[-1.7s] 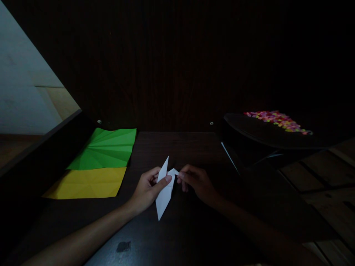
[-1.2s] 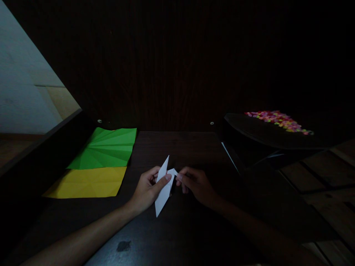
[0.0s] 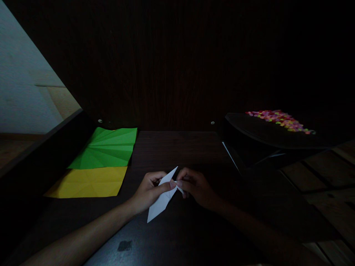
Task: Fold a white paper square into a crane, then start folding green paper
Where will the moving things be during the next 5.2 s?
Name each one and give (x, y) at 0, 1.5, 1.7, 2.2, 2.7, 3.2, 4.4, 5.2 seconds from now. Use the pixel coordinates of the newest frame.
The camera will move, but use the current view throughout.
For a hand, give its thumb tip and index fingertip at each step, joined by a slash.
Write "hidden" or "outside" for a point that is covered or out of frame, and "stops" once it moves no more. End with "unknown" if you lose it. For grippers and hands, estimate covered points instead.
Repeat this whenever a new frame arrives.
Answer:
white paper crane: (164, 194) (163, 199) (165, 202) (171, 201) (172, 199) (171, 197) (168, 200) (167, 200)
left hand: (176, 184)/(172, 189) (174, 178)/(171, 184) (174, 178)/(169, 185) (175, 177)/(172, 185) (173, 179)/(171, 184) (172, 176)/(168, 183) (173, 179)/(170, 183) (174, 181)/(171, 184)
right hand: (177, 182)/(180, 186) (174, 183)/(179, 193) (174, 184)/(178, 191) (174, 181)/(178, 188) (178, 179)/(179, 186) (180, 175)/(180, 181) (174, 182)/(176, 185) (174, 182)/(173, 184)

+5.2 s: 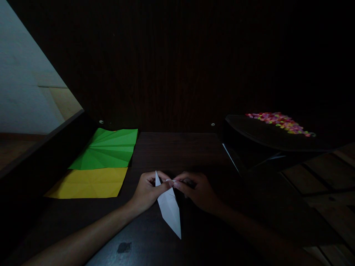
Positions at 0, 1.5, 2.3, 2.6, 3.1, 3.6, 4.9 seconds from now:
white paper crane: (168, 202) (174, 198) (174, 198) (171, 200) (171, 202) (171, 201) (170, 191)
right hand: (174, 183)/(173, 185) (180, 176)/(182, 182) (180, 176)/(182, 181) (179, 177)/(179, 183) (180, 180)/(180, 185) (176, 184)/(178, 185) (182, 173)/(183, 181)

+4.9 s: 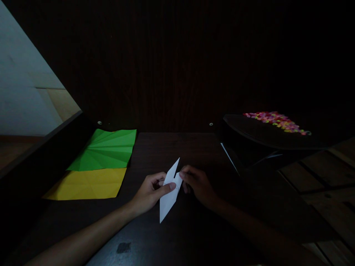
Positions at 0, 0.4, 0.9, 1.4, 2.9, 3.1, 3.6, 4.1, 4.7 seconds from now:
white paper crane: (169, 191) (172, 177) (173, 176) (169, 178) (178, 183) (177, 183) (177, 191) stops
left hand: (177, 185)/(176, 186) (171, 176)/(170, 172) (172, 178)/(170, 170) (168, 177)/(166, 171) (174, 185)/(169, 173) (177, 187)/(172, 191) (180, 198)/(179, 201) (178, 198)/(176, 202) (177, 197)/(176, 203)
right hand: (180, 172)/(182, 181) (184, 173)/(184, 180) (181, 179)/(179, 178) (184, 171)/(185, 179) (177, 175)/(179, 182) (177, 175)/(180, 183) (175, 183)/(179, 192) (177, 188)/(181, 197) (178, 189)/(183, 196)

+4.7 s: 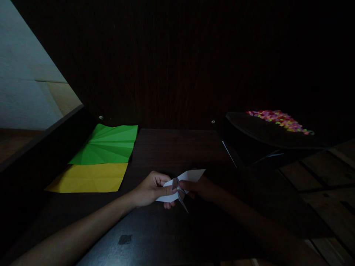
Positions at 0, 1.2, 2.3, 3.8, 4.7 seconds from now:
white paper crane: (177, 185) (179, 182) (180, 179) (179, 181) (174, 168)
left hand: (178, 192)/(177, 198) (177, 185)/(174, 194) (176, 183)/(173, 192) (176, 185)/(172, 193) (172, 171)/(173, 179)
right hand: (179, 184)/(184, 192) (182, 176)/(187, 182) (183, 173)/(190, 179) (182, 176)/(187, 177) (186, 159)/(188, 166)

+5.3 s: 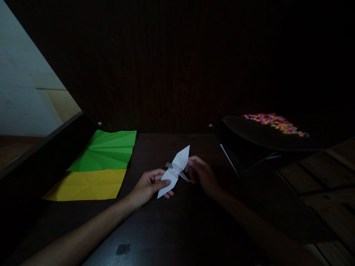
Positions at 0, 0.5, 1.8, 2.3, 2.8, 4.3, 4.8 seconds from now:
white paper crane: (174, 171) (170, 168) (178, 188) (178, 185) (178, 184) (177, 185) (175, 183)
left hand: (174, 182)/(172, 179) (171, 179)/(169, 176) (177, 193)/(174, 198) (176, 191)/(172, 199) (176, 189)/(171, 196) (174, 189)/(169, 195) (174, 187)/(169, 193)
right hand: (189, 159)/(187, 167) (186, 179)/(187, 169) (180, 178)/(181, 179) (181, 176)/(181, 173) (181, 174)/(184, 176) (180, 179)/(187, 181) (179, 176)/(183, 178)

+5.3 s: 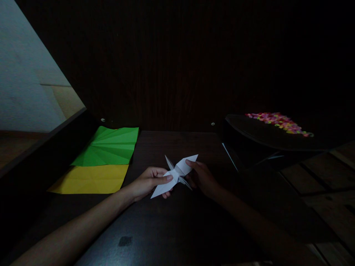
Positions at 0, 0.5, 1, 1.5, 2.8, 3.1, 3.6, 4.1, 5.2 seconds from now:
white paper crane: (175, 174) (172, 166) (174, 169) (191, 151) (206, 138) (206, 138) stops
left hand: (175, 178)/(173, 183) (172, 171)/(172, 175) (171, 168)/(173, 176) (168, 170)/(161, 188) (174, 193)/(165, 199) (174, 193)/(165, 198) (174, 193)/(165, 199) (174, 194)/(166, 199) (170, 183)/(162, 192)
right hand: (186, 160)/(185, 171) (187, 172)/(189, 167) (187, 173)/(186, 175) (204, 148)/(205, 155) (220, 138)/(218, 146) (209, 141)/(213, 149) (208, 140)/(210, 145) (207, 145)/(211, 148) (177, 170)/(180, 176)

